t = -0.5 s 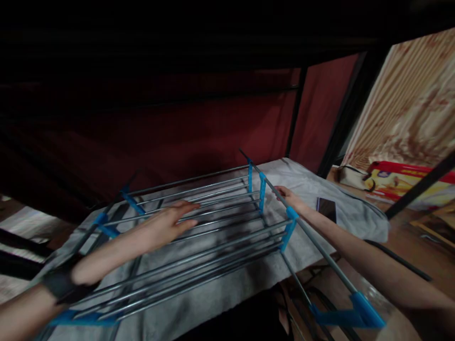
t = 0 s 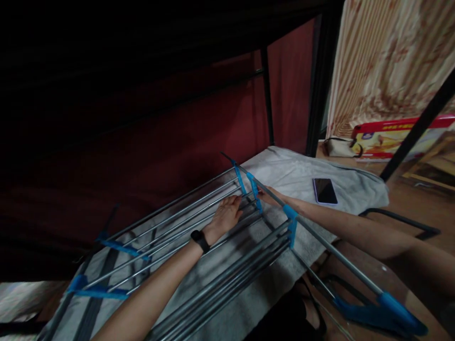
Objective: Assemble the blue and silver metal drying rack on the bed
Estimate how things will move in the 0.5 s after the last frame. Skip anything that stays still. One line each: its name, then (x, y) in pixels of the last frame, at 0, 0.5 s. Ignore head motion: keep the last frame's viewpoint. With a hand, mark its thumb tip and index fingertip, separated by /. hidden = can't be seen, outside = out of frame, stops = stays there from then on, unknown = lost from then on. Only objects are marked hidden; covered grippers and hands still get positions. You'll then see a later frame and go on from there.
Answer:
left hand: (241, 211)/(243, 199) (248, 198)/(253, 193)

